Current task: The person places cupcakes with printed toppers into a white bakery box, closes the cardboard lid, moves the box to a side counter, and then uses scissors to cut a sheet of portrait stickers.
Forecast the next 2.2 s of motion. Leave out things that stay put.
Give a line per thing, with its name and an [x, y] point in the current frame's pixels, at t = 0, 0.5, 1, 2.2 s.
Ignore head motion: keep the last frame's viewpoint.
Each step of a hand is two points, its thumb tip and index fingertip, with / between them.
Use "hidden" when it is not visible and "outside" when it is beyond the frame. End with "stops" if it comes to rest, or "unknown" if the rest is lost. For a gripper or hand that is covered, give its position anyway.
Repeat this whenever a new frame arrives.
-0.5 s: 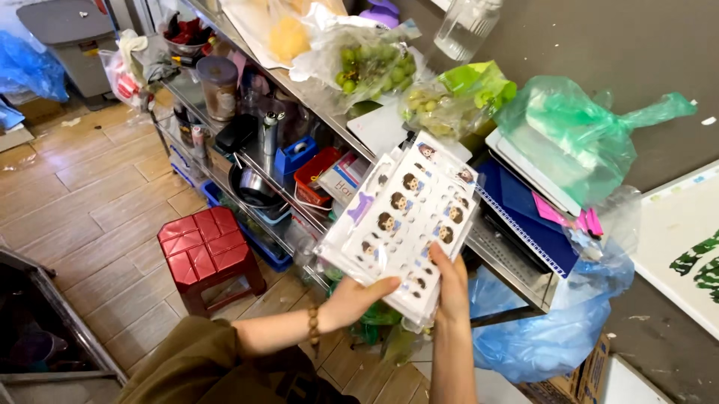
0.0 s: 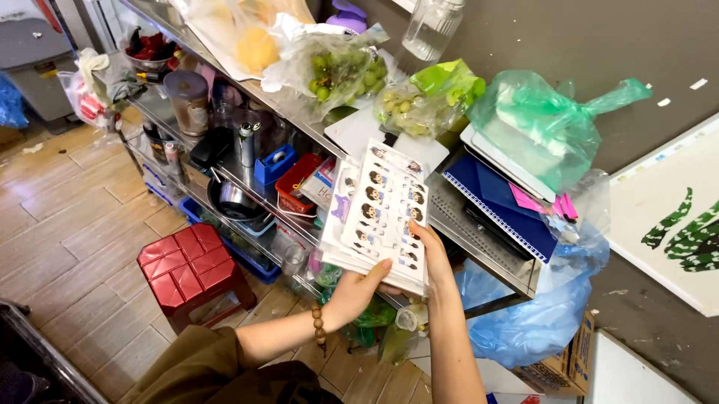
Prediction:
stack of portrait sticker sheets: [379, 218] [405, 202] [404, 179] [424, 176]
left hand: [387, 264]/[395, 252] [412, 248]/[418, 236] [405, 214]/[413, 211] [421, 212]/[414, 233]
right hand: [414, 225]/[402, 223] [441, 214]/[424, 211] [431, 193]/[451, 184] [451, 301]/[459, 284]

